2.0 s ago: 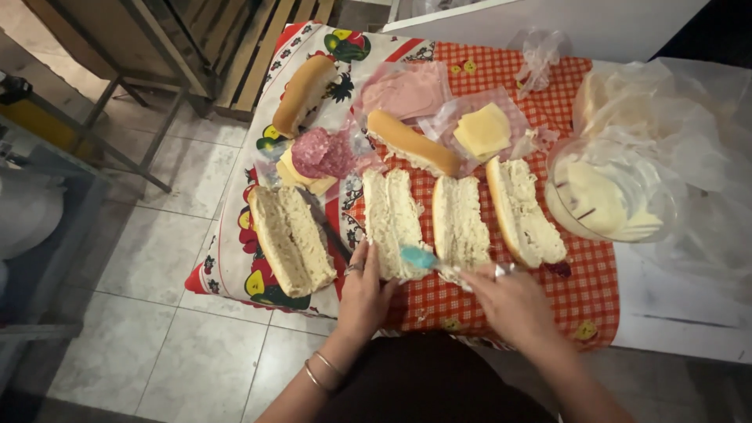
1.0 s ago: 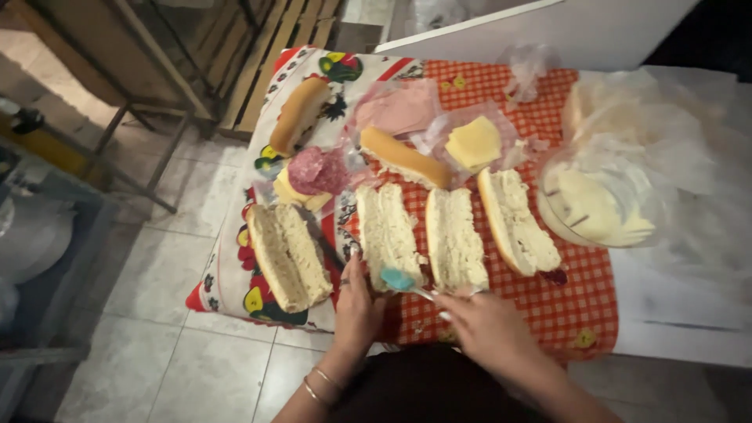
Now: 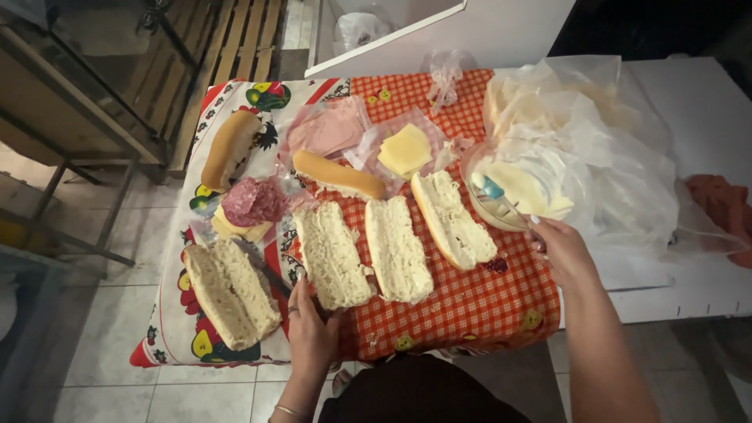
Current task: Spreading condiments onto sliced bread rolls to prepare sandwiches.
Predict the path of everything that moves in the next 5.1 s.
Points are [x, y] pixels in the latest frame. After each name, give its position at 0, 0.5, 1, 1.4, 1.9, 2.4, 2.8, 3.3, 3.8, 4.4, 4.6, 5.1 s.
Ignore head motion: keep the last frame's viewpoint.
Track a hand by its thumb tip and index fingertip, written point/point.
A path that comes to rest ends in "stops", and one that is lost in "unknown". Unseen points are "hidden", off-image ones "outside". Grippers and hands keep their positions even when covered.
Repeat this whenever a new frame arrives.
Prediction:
turquoise spatula with clear handle: [509, 203] [387, 244] [371, 306] [356, 304] [339, 273] [336, 247] [337, 237] [362, 265] [462, 242] [515, 206] [521, 215] [524, 206]
left hand: [338, 314]/[300, 278] [345, 314]/[303, 279] [338, 311]/[295, 281] [334, 313]/[291, 281] [338, 314]/[288, 280] [340, 314]/[290, 280] [340, 311]/[290, 275] [338, 306]/[298, 265] [340, 311]/[301, 272] [322, 323]/[292, 302] [316, 331]/[286, 309] [310, 329]/[271, 316]
right hand: [530, 218]/[521, 220] [421, 264]/[409, 252] [413, 313]/[397, 306] [393, 313]/[374, 303] [369, 295]/[350, 285] [362, 271]/[343, 257] [361, 264]/[343, 246] [397, 284]/[372, 267] [499, 262]/[485, 248] [542, 214]/[525, 211] [550, 223]/[535, 221] [549, 220]/[536, 220]

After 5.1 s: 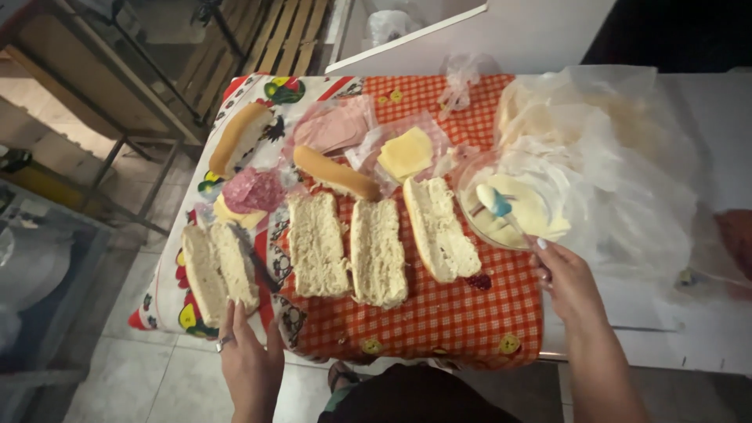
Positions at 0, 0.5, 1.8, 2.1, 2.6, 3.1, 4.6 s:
turquoise spatula with clear handle: [515, 223] [467, 221] [221, 294] [231, 318] [228, 287] [300, 273] [509, 216]
wide split-open bread roll: [220, 271] [222, 275] [199, 276] stops
black knife: [257, 260] [257, 260] [257, 260] [257, 260] [257, 260] [257, 260] [287, 283]
left hand: [274, 320]/[237, 302] [243, 329]/[182, 304] [184, 331]/[170, 293] [189, 331]/[177, 296] [190, 328]/[171, 296] [165, 337]/[144, 318] [275, 319]/[286, 277]
right hand: [537, 241]/[527, 239] [484, 240]/[485, 234] [251, 309]/[234, 294] [262, 326]/[248, 316] [256, 302]/[243, 290] [324, 298]/[321, 282] [519, 241]/[520, 227]

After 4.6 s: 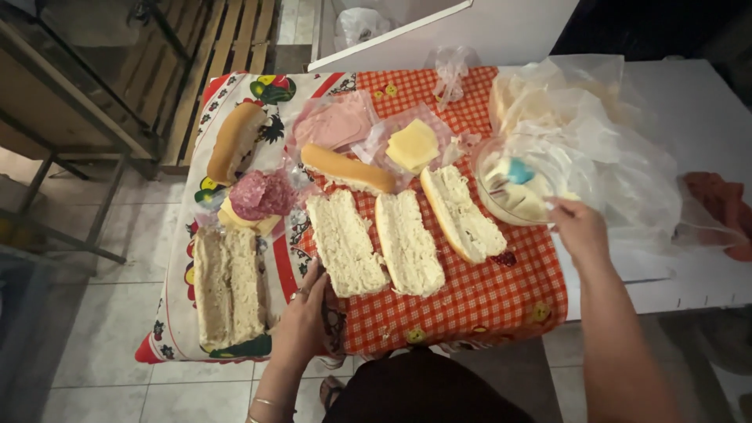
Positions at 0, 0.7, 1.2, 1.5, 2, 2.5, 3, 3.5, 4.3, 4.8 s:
turquoise spatula with clear handle: [537, 189] [516, 196] [526, 194] [494, 190] [283, 265] [262, 244] [265, 284] [279, 319] [263, 278] [274, 319]
left hand: [316, 321]/[323, 276] [303, 342]/[309, 317] [314, 346]/[312, 325] [292, 358]/[296, 354] [241, 353]/[245, 337] [242, 346]/[246, 340] [239, 341]/[242, 339] [241, 339]/[242, 337] [243, 342]/[240, 328] [246, 339]/[245, 326]
right hand: [551, 211]/[546, 198] [529, 214]/[530, 206] [536, 214]/[531, 204] [513, 210]/[507, 200] [312, 272]/[303, 267] [290, 252]/[277, 242] [299, 288]/[287, 282] [315, 313]/[298, 314] [289, 286]/[270, 278] [305, 316]/[281, 320]

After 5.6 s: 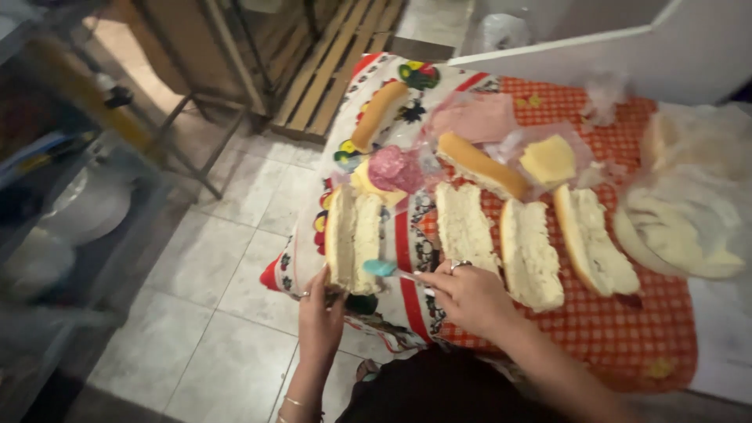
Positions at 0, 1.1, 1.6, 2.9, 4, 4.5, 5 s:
turquoise spatula with clear handle: [403, 274] [667, 235] [643, 233] [394, 287] [366, 224] [373, 281] [655, 269]
left hand: [341, 296]/[327, 266] [340, 295]/[318, 268] [341, 293]/[324, 266] [338, 284]/[320, 260] [336, 283]/[325, 254] [336, 279]/[323, 256] [320, 295]/[298, 273]
right hand: [436, 287]/[416, 275] [691, 255]/[678, 245] [670, 255]/[656, 249] [428, 289]/[412, 287] [386, 249]/[372, 235] [403, 306]/[380, 287] [658, 306]/[667, 294]

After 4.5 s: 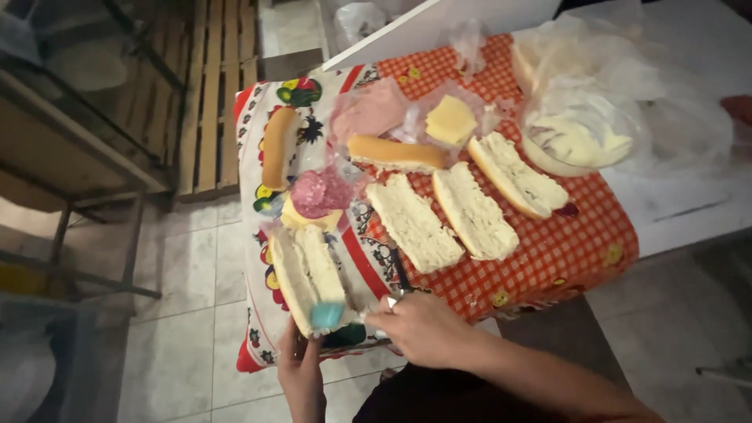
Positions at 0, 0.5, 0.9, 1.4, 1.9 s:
turquoise spatula with clear handle: [353, 316] [577, 183] [618, 157] [610, 146] [589, 130]
left hand: [317, 331]/[294, 314] [309, 350]/[277, 341] [384, 285]/[368, 270] [548, 203]/[512, 178] [567, 164]/[509, 147]
right hand: [393, 324]/[363, 318] [594, 213]/[596, 198] [642, 172]/[631, 168] [622, 162]/[609, 160] [595, 146]/[597, 142]

